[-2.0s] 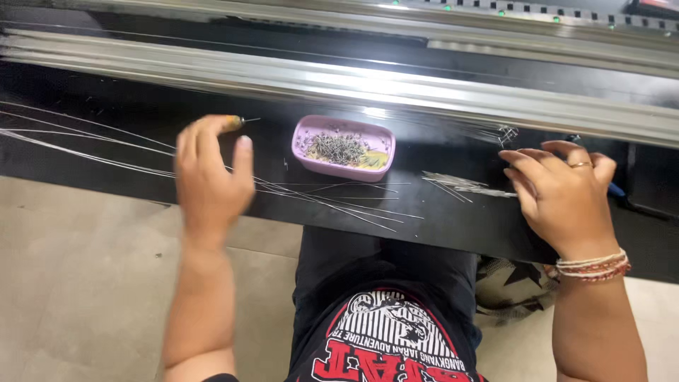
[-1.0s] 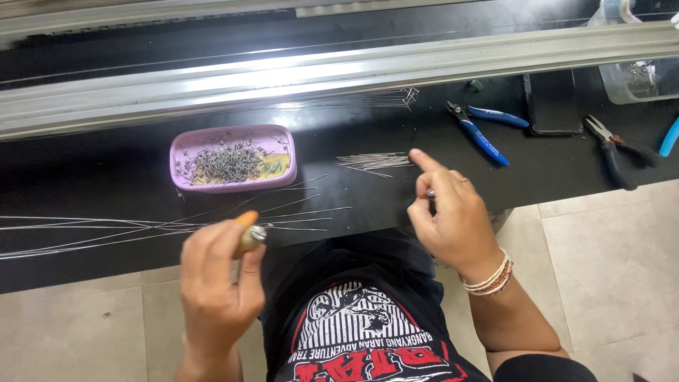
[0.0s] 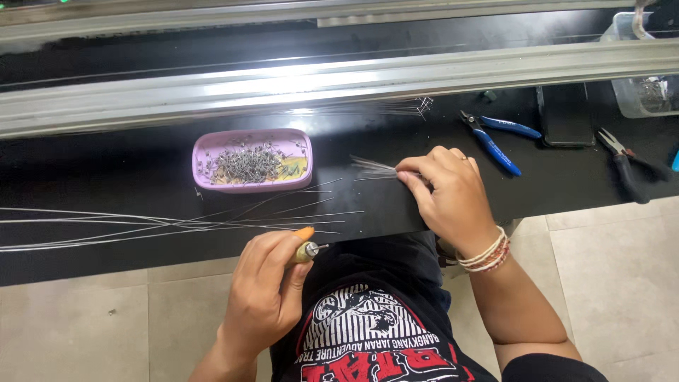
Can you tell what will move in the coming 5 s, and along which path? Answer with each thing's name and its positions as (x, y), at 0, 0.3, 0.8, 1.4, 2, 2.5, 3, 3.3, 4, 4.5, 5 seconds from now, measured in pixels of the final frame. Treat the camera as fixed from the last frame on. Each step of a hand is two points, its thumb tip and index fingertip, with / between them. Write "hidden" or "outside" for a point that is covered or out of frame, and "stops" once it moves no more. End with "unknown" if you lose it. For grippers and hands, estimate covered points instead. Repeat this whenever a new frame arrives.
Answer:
wooden-handled mandrel tool with metal pin: (306, 251) (316, 247) (336, 233) (327, 237) (369, 275) (392, 303) (404, 312) (411, 312) (378, 287) (383, 286) (387, 295)
wooden winding tool with metal collar: (439, 180) (439, 173) (438, 174) (436, 174) (451, 194) (471, 221) (469, 226) (468, 229) (457, 275) (441, 270) (428, 287)
short metal wire: hidden hidden hidden hidden (414, 244) (421, 264) (420, 271) (418, 278) (397, 260) (386, 260) (402, 295)
left hand: (302, 260)/(307, 234) (310, 259)/(324, 227) (331, 243)/(347, 211) (327, 248)/(342, 221) (383, 290)/(392, 257) (410, 329)/(409, 274) (412, 318)/(420, 289) (411, 317)/(417, 290) (385, 295)/(394, 267) (386, 300)/(386, 262) (394, 318)/(390, 270)
right hand: (403, 174)/(399, 173) (409, 163)/(406, 163) (393, 171)/(386, 160) (407, 162)/(405, 165) (446, 209)/(421, 217) (427, 237)/(423, 243) (418, 247)/(420, 248) (423, 246)/(420, 253) (442, 281)/(456, 271) (440, 288)/(450, 276) (445, 310)/(431, 276)

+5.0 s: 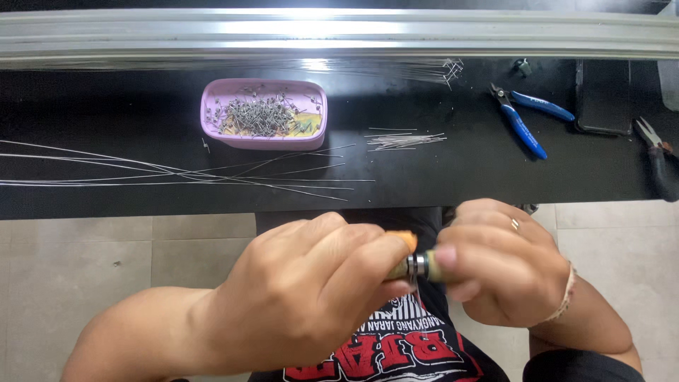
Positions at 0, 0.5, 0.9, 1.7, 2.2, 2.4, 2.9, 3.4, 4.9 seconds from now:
wooden-handled mandrel tool with metal pin: (397, 268) (372, 236) (377, 228) (369, 219) (226, 154) (220, 158) (374, 257) (406, 280) (387, 234)
wooden winding tool with metal collar: (438, 265) (431, 246) (429, 237) (429, 223) (446, 150) (447, 154) (460, 165) (483, 183) (440, 240)
short metal wire: (413, 270) hidden hidden (392, 216) hidden hidden hidden hidden hidden
short metal wire: hidden hidden hidden hidden hidden hidden (430, 236) (426, 246) (405, 217)
left hand: (403, 293)/(401, 243) (381, 241)/(392, 223) (393, 224)/(394, 221) (381, 219)/(373, 216) (225, 150)/(264, 125) (248, 147)/(254, 102) (398, 284)/(403, 224) (416, 293)/(426, 263) (401, 237)/(406, 229)
right hand: (454, 290)/(442, 254) (436, 273)/(426, 267) (431, 260)/(426, 258) (429, 240)/(421, 202) (419, 152)/(420, 133) (424, 144)/(421, 146) (471, 179)/(442, 199) (458, 199)/(429, 218) (438, 280)/(424, 213)

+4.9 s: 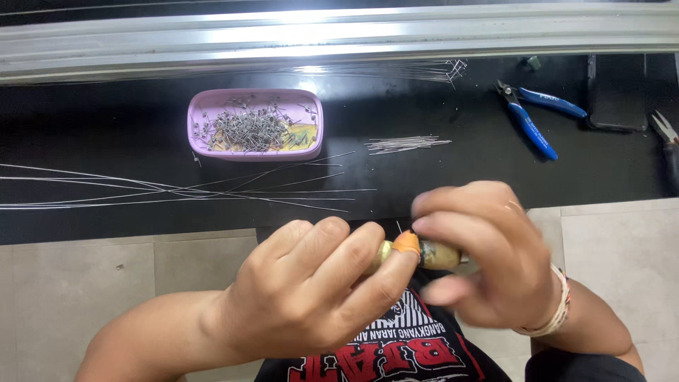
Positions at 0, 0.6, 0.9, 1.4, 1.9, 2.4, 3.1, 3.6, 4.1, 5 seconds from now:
wooden-handled mandrel tool with metal pin: (383, 253) (382, 240) (384, 240) (368, 230) (223, 162) (309, 235) (401, 293) (406, 277) (403, 266) (382, 248)
wooden winding tool with metal collar: (440, 255) (437, 246) (443, 244) (449, 230) (447, 164) (480, 165) (489, 188) (487, 253) (476, 263) (441, 252)
short metal wire: hidden hidden hidden hidden hidden hidden (430, 253) (416, 242) (413, 237) (400, 227)
left hand: (398, 256)/(403, 247) (395, 244)/(397, 231) (397, 243)/(404, 232) (383, 227)/(372, 233) (217, 158)/(263, 134) (337, 245)/(336, 191) (415, 307)/(427, 274) (410, 290)/(409, 252) (409, 284)/(406, 240) (401, 243)/(404, 241)
right hand: (437, 299)/(423, 225) (451, 258)/(434, 273) (466, 272)/(425, 216) (441, 243)/(431, 208) (423, 159)/(422, 148) (443, 144)/(440, 147) (465, 204)/(434, 222) (464, 261)/(492, 251) (473, 281)/(461, 235) (434, 293)/(429, 223)

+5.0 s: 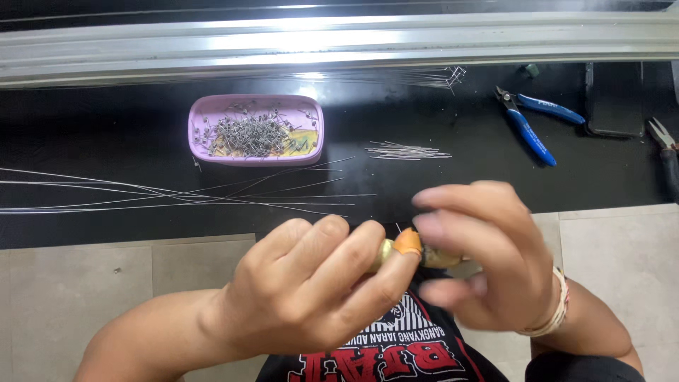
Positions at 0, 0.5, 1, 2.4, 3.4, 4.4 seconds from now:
wooden-handled mandrel tool with metal pin: (383, 253) (384, 241) (382, 236) (319, 217) (399, 279) (400, 269)
wooden winding tool with metal collar: (441, 256) (436, 245) (434, 247) (458, 163) (480, 201) (444, 265)
left hand: (402, 247)/(405, 245) (394, 252)/(406, 235) (398, 235)/(392, 233) (342, 226)/(339, 174) (415, 291)/(421, 259) (408, 283)/(408, 246)
right hand: (434, 296)/(429, 227) (431, 270)/(430, 245) (447, 262)/(429, 263) (428, 146)/(425, 150) (455, 208)/(427, 225) (446, 281)/(452, 275)

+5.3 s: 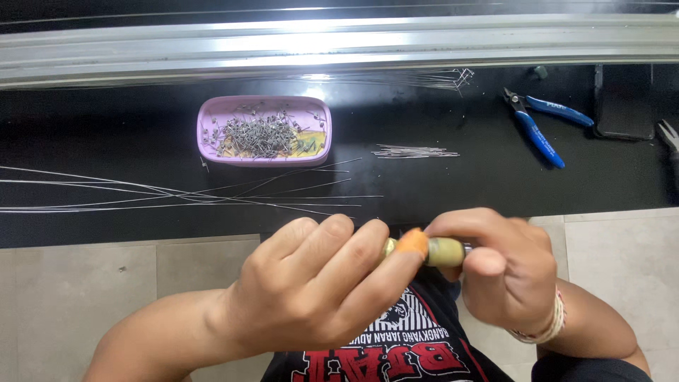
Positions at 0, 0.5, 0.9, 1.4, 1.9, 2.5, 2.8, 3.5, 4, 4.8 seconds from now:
wooden-handled mandrel tool with metal pin: (389, 248) (394, 244) (392, 237) (277, 183) (307, 216) (338, 229) (362, 246) (412, 285) (408, 275) (405, 281)
wooden winding tool with metal collar: (443, 251) (447, 251) (444, 244) (463, 160) (478, 162) (476, 168) (477, 184) (478, 229) (479, 270) (449, 279)
short metal wire: hidden hidden hidden hidden hidden hidden (426, 213) (427, 255) (418, 243) (416, 255)
left hand: (415, 252)/(412, 241) (415, 239)/(409, 240) (394, 250)/(400, 233) (285, 182)/(310, 168) (333, 230)/(330, 178) (361, 241)/(362, 192) (387, 267)/(389, 211) (419, 294)/(427, 264) (412, 290)/(415, 249) (415, 297)/(412, 256)
right hand: (488, 260)/(430, 237) (485, 261)/(436, 254) (477, 261)/(434, 234) (440, 167)/(438, 146) (453, 148)/(448, 154) (440, 146)/(438, 149) (458, 171)/(444, 183) (449, 230)/(439, 223) (474, 287)/(475, 251) (455, 288)/(459, 305)

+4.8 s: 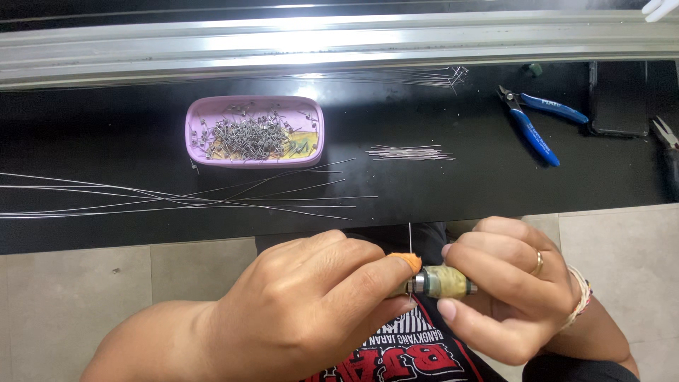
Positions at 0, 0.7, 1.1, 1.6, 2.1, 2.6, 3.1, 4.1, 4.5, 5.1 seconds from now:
wooden-handled mandrel tool with metal pin: (400, 286) (380, 255) (379, 247) (382, 241) (345, 220) (358, 247) (370, 274) (411, 299) (410, 289) (400, 280)
wooden winding tool with metal collar: (445, 282) (441, 260) (439, 256) (435, 251) (453, 186) (463, 168) hidden hidden (475, 286) (446, 277)
short metal wire: (411, 260) (399, 232) hidden hidden hidden hidden hidden hidden hidden hidden
short metal wire: hidden hidden hidden hidden hidden hidden (425, 253) (428, 263) (421, 256) (426, 302)
left hand: (411, 303)/(407, 261) (397, 252)/(390, 254) (390, 247)/(403, 238) (393, 248)/(398, 233) (357, 235)/(341, 212) (249, 164)/(255, 123) (396, 301)/(401, 239) (415, 304)/(425, 277) (417, 304)/(413, 262) (401, 276)/(404, 252)
right hand: (451, 291)/(455, 308) (452, 285)/(427, 283) (450, 276)/(438, 283) (454, 264)/(431, 268) (458, 195)/(453, 174) (437, 153)/(435, 154) (463, 198)/(441, 213) (446, 231)/(440, 226) (466, 289)/(471, 274) (466, 308)/(443, 253)

